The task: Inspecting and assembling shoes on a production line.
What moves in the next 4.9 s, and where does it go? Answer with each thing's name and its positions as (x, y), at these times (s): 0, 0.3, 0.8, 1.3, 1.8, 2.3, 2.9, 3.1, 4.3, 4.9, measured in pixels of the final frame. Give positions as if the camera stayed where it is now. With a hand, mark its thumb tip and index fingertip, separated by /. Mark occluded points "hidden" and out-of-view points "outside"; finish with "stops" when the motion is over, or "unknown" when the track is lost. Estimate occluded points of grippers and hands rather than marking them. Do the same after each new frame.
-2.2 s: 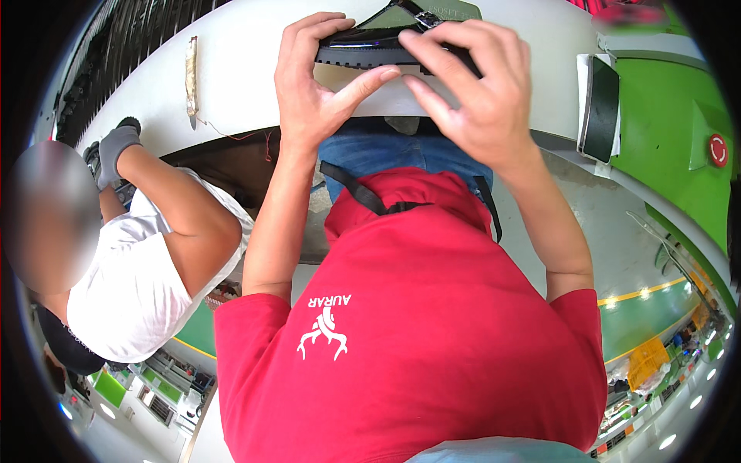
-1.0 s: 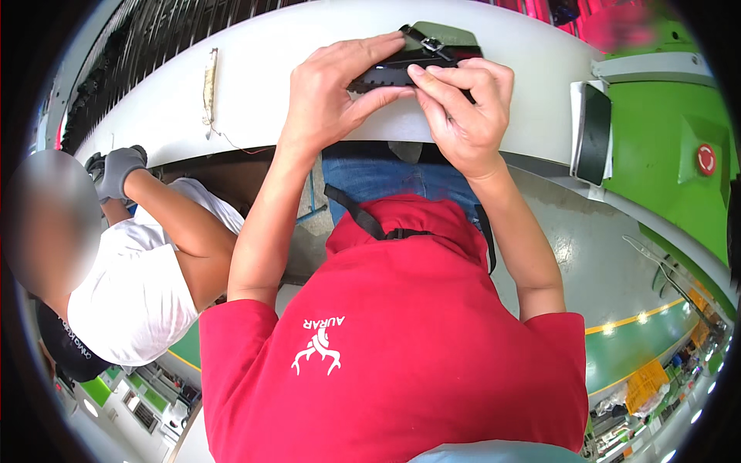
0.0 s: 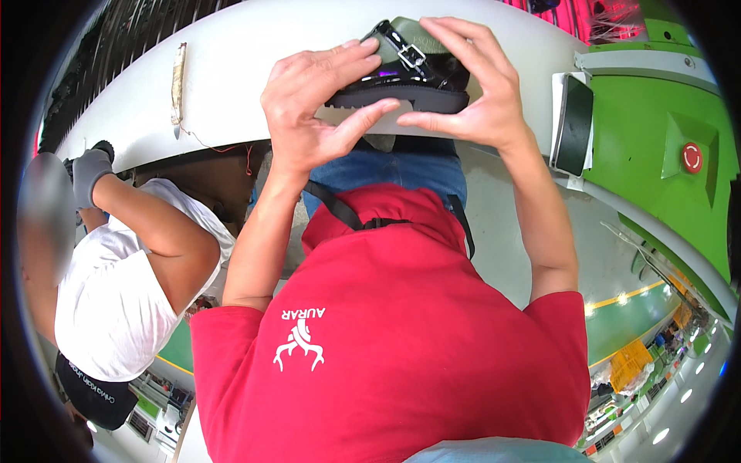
black patent buckle shoe with sole on green last: (396, 72) (391, 82) (391, 88) (358, 140) (359, 160) (359, 162) (323, 163) (303, 160) hidden hidden
left hand: (380, 101)/(373, 59) (375, 113)/(361, 73) (382, 123)/(344, 57) (400, 167)/(301, 71) (398, 165)/(337, 121) (400, 191)/(315, 97) (382, 214)/(261, 102) (366, 223)/(241, 105) unknown
right hand: (409, 115)/(425, 20) (406, 146)/(428, 21) (406, 144)/(427, 34) (367, 207)/(298, 64) (356, 214)/(283, 122) (358, 230)/(279, 110) (341, 251)/(245, 104) (320, 256)/(222, 118) (400, 87)/(404, 62) (390, 89)/(393, 77)

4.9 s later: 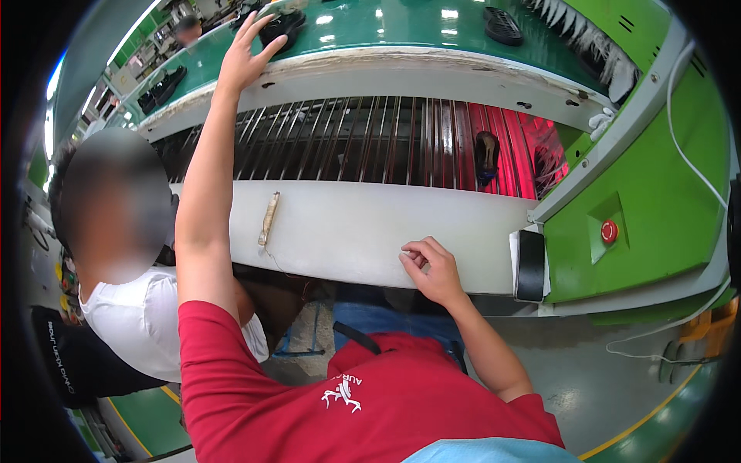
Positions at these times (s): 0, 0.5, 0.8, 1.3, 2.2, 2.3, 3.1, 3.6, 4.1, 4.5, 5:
black patent buckle shoe with sole on green last: (281, 28) (290, 40) hidden hidden hidden hidden hidden hidden hidden hidden hidden
black rubber shoe sole: hidden hidden hidden hidden (424, 197) (426, 201) (397, 223) (394, 228) (391, 227) (389, 222) (391, 232)
black patent shoe upper on green last: hidden hidden hidden hidden hidden hidden hidden (536, 160) (496, 195) (472, 225) (432, 262)
left hand: (284, 40)/(271, 14) (414, 194)/(415, 183) (398, 183)/(396, 181) (414, 174)/(412, 175) (425, 195)/(421, 169) (424, 203)/(421, 177) (391, 176)/(384, 163) (387, 183)/(379, 181) (381, 186)/(382, 180) (373, 175)/(378, 166) (386, 210)/(388, 187)
right hand: (404, 258)/(406, 251) (411, 260)/(412, 254) (501, 153)/(504, 149) (613, 68)/(638, 79) (433, 188)/(439, 167) (434, 197)/(440, 175) (500, 158)/(521, 144) (534, 173)/(549, 161) (514, 189)/(494, 184) (456, 238)/(466, 224) (407, 289)/(433, 256)

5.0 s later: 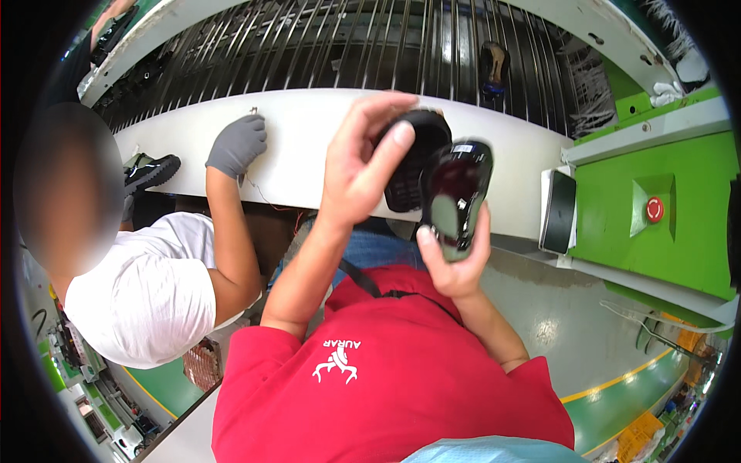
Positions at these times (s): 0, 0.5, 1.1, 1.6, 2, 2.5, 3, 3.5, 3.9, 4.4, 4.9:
black rubber shoe sole: (411, 160) (407, 146) (405, 143) (404, 142) (405, 143) (401, 143) (400, 143) (426, 155) (442, 166) (438, 179) (387, 143)
black patent shoe upper on green last: (456, 197) (425, 205) (420, 200) (418, 201) (418, 202) (415, 205) (416, 206) (462, 187) (477, 188) (473, 185) (411, 204)
left hand: (406, 129)/(408, 98) (433, 185)/(413, 115) (432, 176)/(407, 112) (429, 176)/(404, 114) (429, 176)/(404, 115) (426, 179)/(394, 115) (419, 178)/(401, 125) (436, 185)/(419, 137) (439, 185)/(430, 148) (435, 179)/(431, 151) (371, 181)/(355, 140)
right hand: (425, 230)/(457, 189) (403, 250)/(433, 195) (402, 246)/(439, 188) (401, 248)/(437, 188) (400, 248)/(437, 189) (394, 248)/(448, 190) (399, 246)/(448, 193) (456, 227)/(474, 169) (491, 213)/(481, 174) (494, 200)/(479, 170) (405, 240)/(444, 186)

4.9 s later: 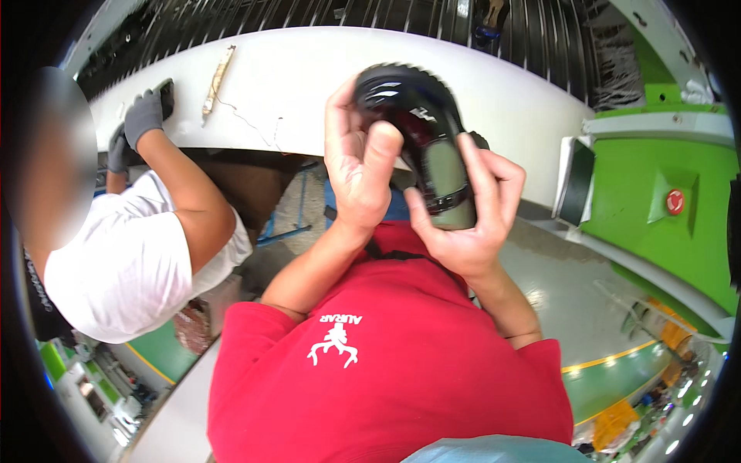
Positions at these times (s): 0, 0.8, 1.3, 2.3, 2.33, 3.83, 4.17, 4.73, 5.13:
black rubber shoe sole: (408, 79) (407, 165) (414, 170) (485, 112) (481, 111) (445, 52) (457, 63) (513, 125) (458, 184)
black patent shoe upper on green last: (431, 150) (379, 217) (385, 212) (481, 107) (474, 104) (403, 79) (419, 86) (469, 142) (433, 169)
left hand: (386, 119)/(367, 74) (306, 146)/(352, 129) (334, 136)/(364, 118) (422, 141)/(384, 69) (452, 166)/(372, 61) (426, 111)/(386, 39) (442, 122)/(404, 39) (473, 179)/(469, 89) (420, 181)/(456, 141)
right hand: (418, 193)/(471, 134) (388, 187)/(396, 143) (420, 156)/(420, 160) (482, 168)/(534, 44) (481, 151)/(523, 38) (472, 22)/(404, 22) (488, 40)/(420, 40) (550, 133)/(490, 88) (445, 227)/(445, 148)

